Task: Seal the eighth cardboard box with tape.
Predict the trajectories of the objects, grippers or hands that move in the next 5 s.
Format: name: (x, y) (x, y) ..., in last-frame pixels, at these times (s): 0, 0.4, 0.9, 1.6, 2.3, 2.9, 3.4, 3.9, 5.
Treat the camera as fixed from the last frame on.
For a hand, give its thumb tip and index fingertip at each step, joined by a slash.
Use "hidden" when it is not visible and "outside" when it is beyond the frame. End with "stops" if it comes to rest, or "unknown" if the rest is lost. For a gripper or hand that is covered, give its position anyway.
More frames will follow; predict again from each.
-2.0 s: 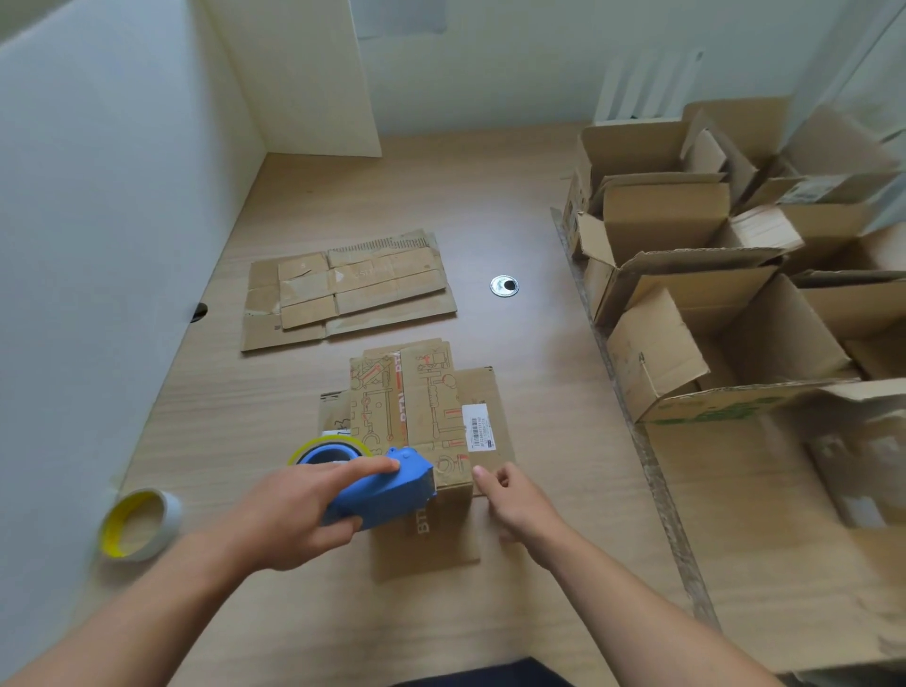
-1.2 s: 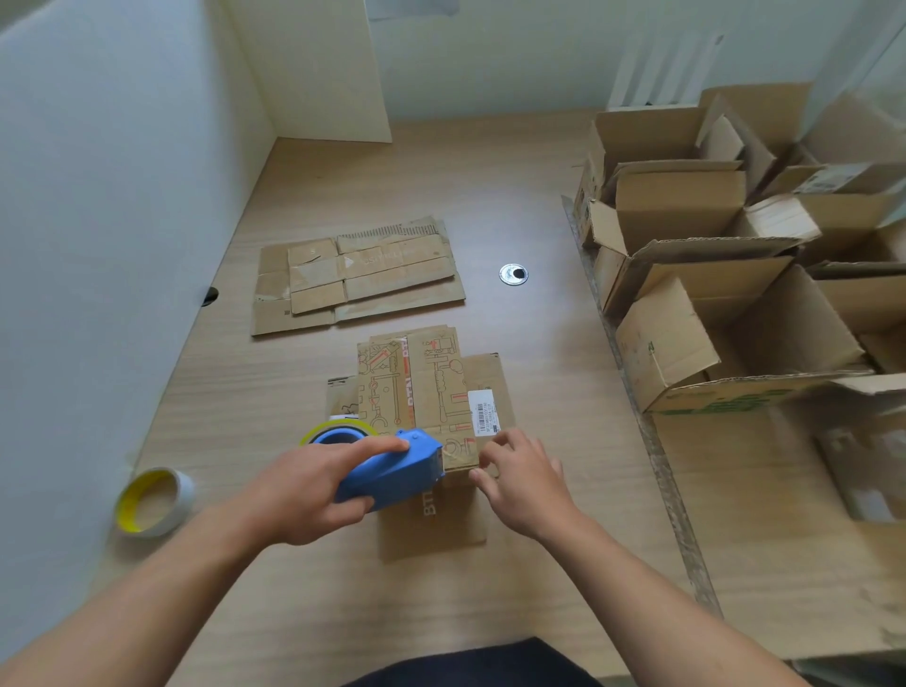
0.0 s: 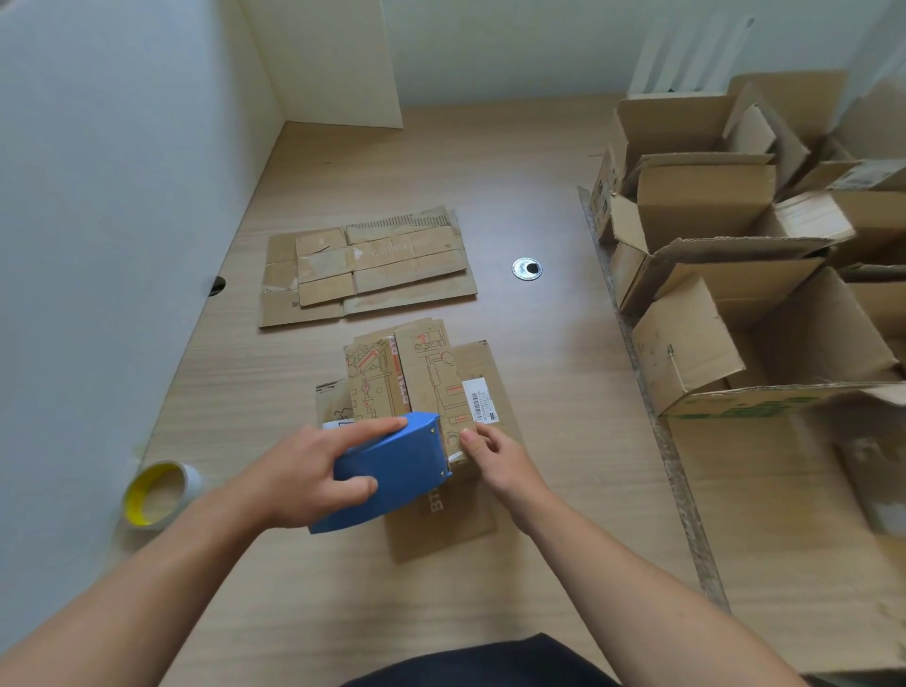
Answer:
blue tape dispenser: (379, 470) (344, 488) (302, 506) (298, 507) (297, 488) (331, 504) (336, 493) (335, 474) (324, 425)
small cardboard box with red print: (416, 408) (418, 414) (406, 422) (395, 421) (411, 427) (419, 445) (423, 432) (420, 419) (413, 468)
left hand: (373, 479)/(410, 417) (337, 484)/(378, 422) (301, 500)/(340, 444) (300, 503)/(341, 450) (296, 484)/(339, 425) (333, 498)/(369, 444) (332, 490)/(358, 428) (326, 479)/(331, 415) (322, 422)/(353, 360)
right hand: (461, 430)/(461, 425) (462, 431)/(460, 422) (458, 428)/(464, 399) (419, 458)/(399, 426) (427, 461)/(434, 469) (432, 456)/(440, 466) (438, 390)/(443, 390) (435, 357)/(444, 359) (475, 383)/(477, 400)

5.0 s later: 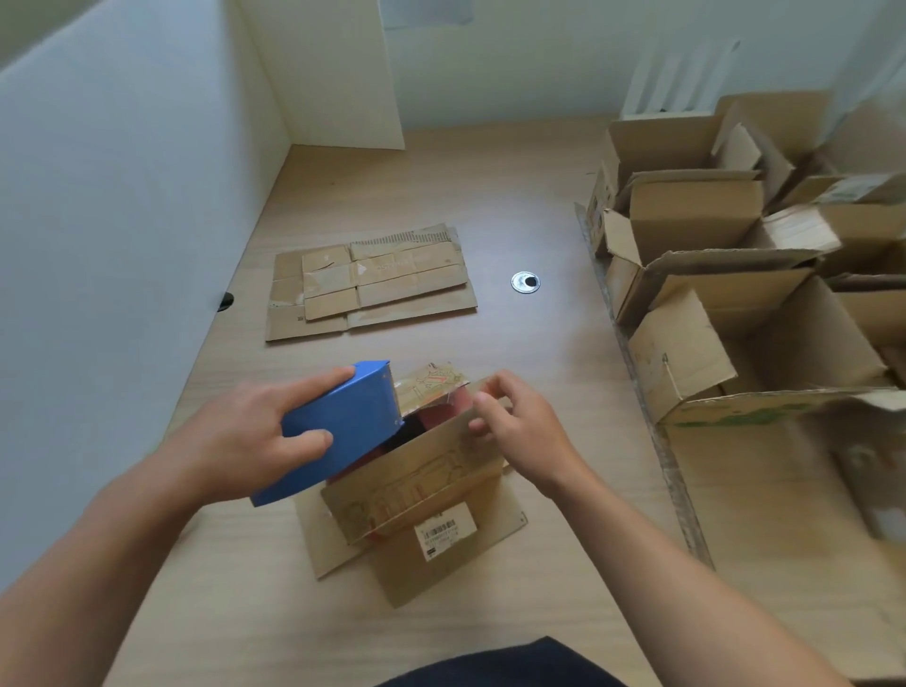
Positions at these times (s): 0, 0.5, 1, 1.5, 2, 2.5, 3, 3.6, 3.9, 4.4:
blue tape dispenser: (328, 432) (336, 472) (343, 465) (345, 457) (346, 460) (336, 464) (302, 475) (178, 534) (195, 540) (218, 535)
small cardboard box with red print: (413, 472) (412, 469) (420, 458) (416, 453) (415, 458) (401, 463) (373, 476) (366, 470) (365, 471) (351, 470)
left hand: (326, 429)/(356, 369) (341, 457)/(369, 424) (350, 446)/(377, 419) (360, 435)/(378, 413) (362, 437)/(380, 416) (349, 441)/(372, 420) (306, 458)/(341, 427) (177, 521)/(229, 474) (203, 527)/(240, 488) (225, 519)/(264, 483)
right hand: (474, 391)/(476, 408) (461, 406)/(463, 418) (460, 386)/(478, 394) (463, 389)/(472, 402) (498, 381)/(480, 376) (433, 408)/(452, 397) (425, 400)/(443, 417) (430, 398)/(442, 421) (429, 400)/(447, 426) (408, 438)/(415, 409)

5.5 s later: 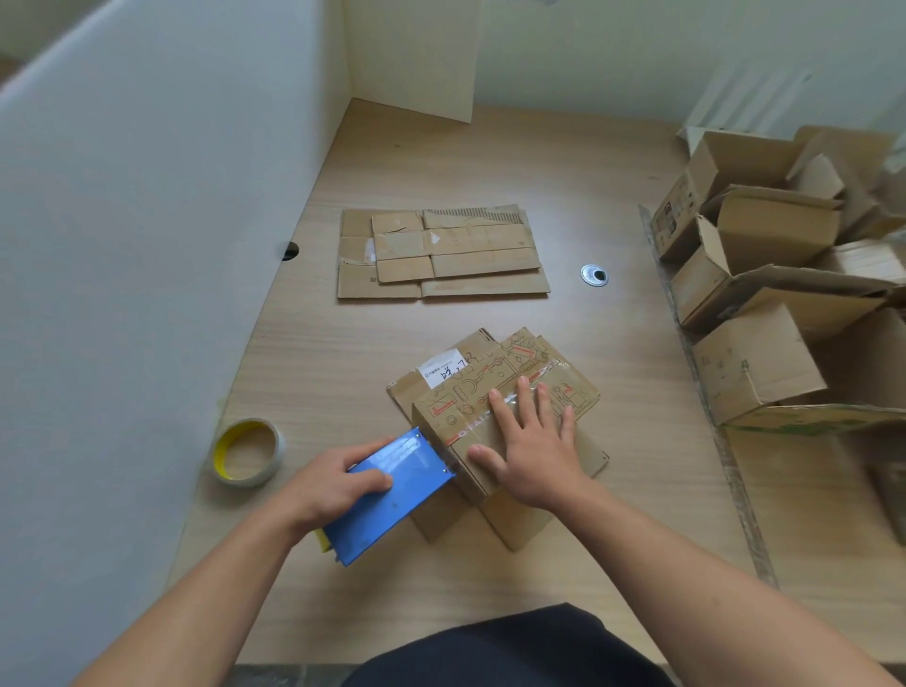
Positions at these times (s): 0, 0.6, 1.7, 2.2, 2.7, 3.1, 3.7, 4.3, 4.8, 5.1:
blue tape dispenser: (385, 493) (380, 505) (405, 487) (360, 448) (398, 436) (410, 439) (417, 473) (395, 478) stops
small cardboard box with red print: (498, 421) (496, 421) (503, 420) (492, 409) (472, 408) (484, 406) stops
left hand: (391, 483)/(417, 446) (390, 486)/(412, 466) (414, 463)/(424, 444) (366, 447)/(366, 387) (396, 462)/(409, 407) (407, 474)/(430, 420) (402, 485)/(430, 415) (410, 465)/(434, 434) stops
right hand: (471, 441)/(494, 387) (469, 441)/(491, 386) (469, 436)/(495, 382) (484, 464)/(476, 401) (481, 411)/(471, 372) (475, 416)/(455, 408) (535, 404)/(535, 423) (556, 437)/(558, 456) (547, 442)/(554, 448) (545, 447)/(538, 467)

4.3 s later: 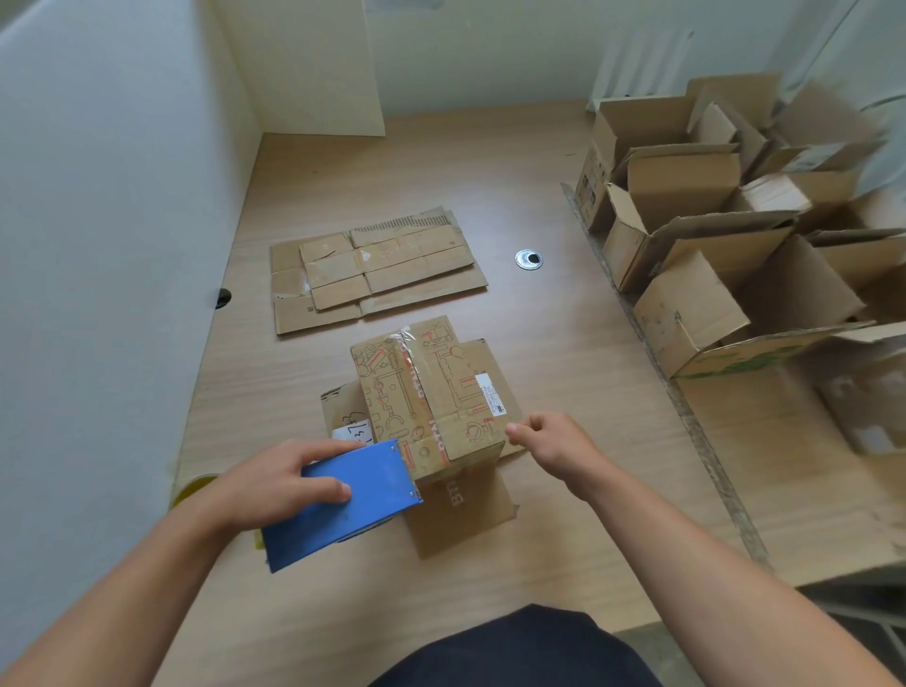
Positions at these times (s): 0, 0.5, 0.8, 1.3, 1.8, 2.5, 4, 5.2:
blue tape dispenser: (340, 504) (339, 501) (338, 501) (336, 499) (338, 506) (278, 533) (340, 503) (319, 501)
small cardboard box with red print: (428, 415) (428, 415) (428, 415) (428, 415) (412, 412) (405, 415) (411, 414) (469, 449)
left hand: (350, 489)/(376, 451) (353, 484)/(376, 454) (351, 487)/(374, 455) (350, 483)/(376, 451) (349, 491)/(373, 450) (287, 520)/(313, 475) (349, 469)/(352, 453) (318, 478)/(308, 434)
right hand: (507, 426)/(512, 444) (499, 433)/(510, 437) (498, 438)/(497, 459) (488, 445)/(496, 429) (431, 467)/(407, 424) (426, 469)/(410, 428) (381, 461)/(398, 425) (440, 484)/(438, 395)

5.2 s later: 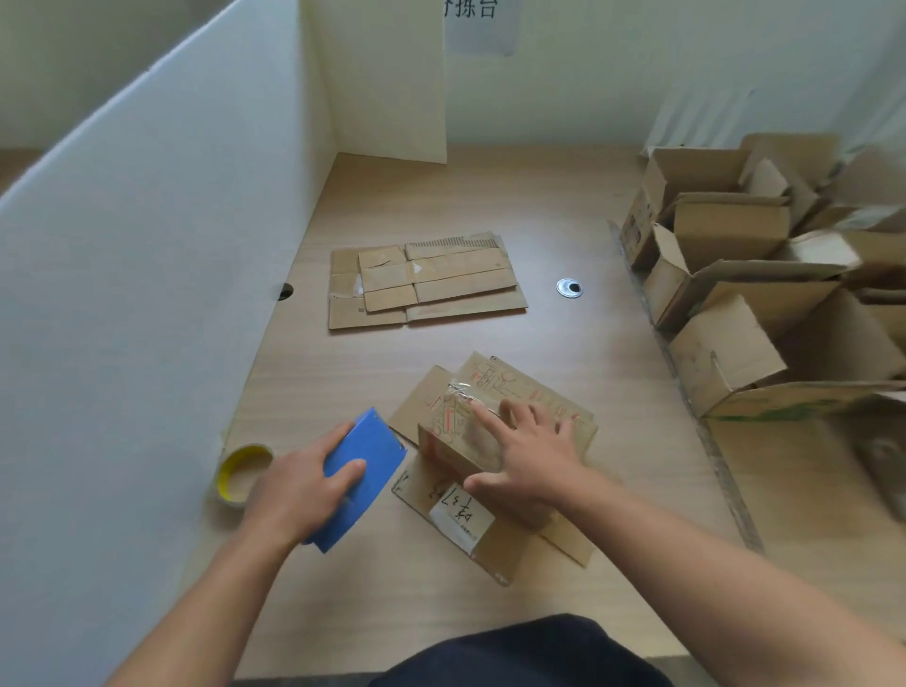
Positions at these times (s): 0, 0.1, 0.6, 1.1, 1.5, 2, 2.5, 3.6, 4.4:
blue tape dispenser: (353, 477) (360, 473) (351, 475) (361, 465) (376, 450) (387, 449) (396, 458) (366, 484) (368, 488)
small cardboard box with red print: (495, 450) (494, 449) (492, 423) (469, 411) (459, 403) stops
left hand: (355, 455)/(351, 416) (360, 451)/(357, 412) (352, 456)/(348, 412) (362, 465)/(366, 417) (385, 468)/(400, 420) (394, 474)/(412, 433) (385, 458)/(406, 398) (384, 455)/(404, 440) (383, 464)/(403, 438)
right hand: (464, 480)/(472, 398) (461, 475)/(467, 403) (470, 460)/(457, 414) (508, 454)/(462, 415) (463, 420)/(450, 392) (442, 407)/(430, 381) (471, 405)/(480, 415) (529, 440)/(527, 450) (482, 454)/(461, 427)

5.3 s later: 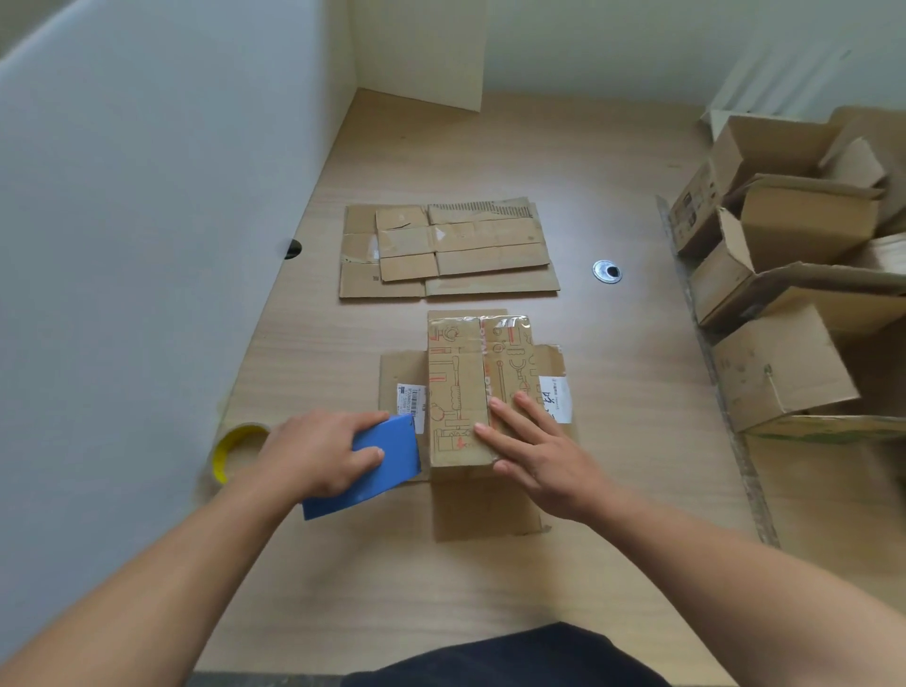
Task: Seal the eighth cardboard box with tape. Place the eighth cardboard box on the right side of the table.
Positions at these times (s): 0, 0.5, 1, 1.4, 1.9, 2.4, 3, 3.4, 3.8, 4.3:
blue tape dispenser: (364, 466) (387, 462) (396, 465) (313, 449) (317, 448) (324, 435) stops
small cardboard box with red print: (478, 407) (480, 409) (491, 425) (489, 428) (484, 427) (484, 419) (491, 417) (518, 374) (520, 371) (564, 400)
left hand: (379, 442)/(388, 402) (404, 428)/(404, 418) (405, 453)/(408, 415) (334, 476)/(316, 416) (372, 461)/(343, 423) (461, 345)/(437, 323) (458, 331)/(456, 341) (466, 299)/(466, 285) (454, 320)/(445, 291) (504, 401)/(489, 358)
right hand: (494, 461)/(478, 420) (489, 452)/(474, 421) (487, 467)/(482, 423) (489, 463)/(500, 407) (516, 448)/(553, 401) (520, 336)/(533, 328) (525, 341)/(519, 346) (568, 308)/(564, 299) (585, 333)/(586, 292) (572, 383)/(616, 306)

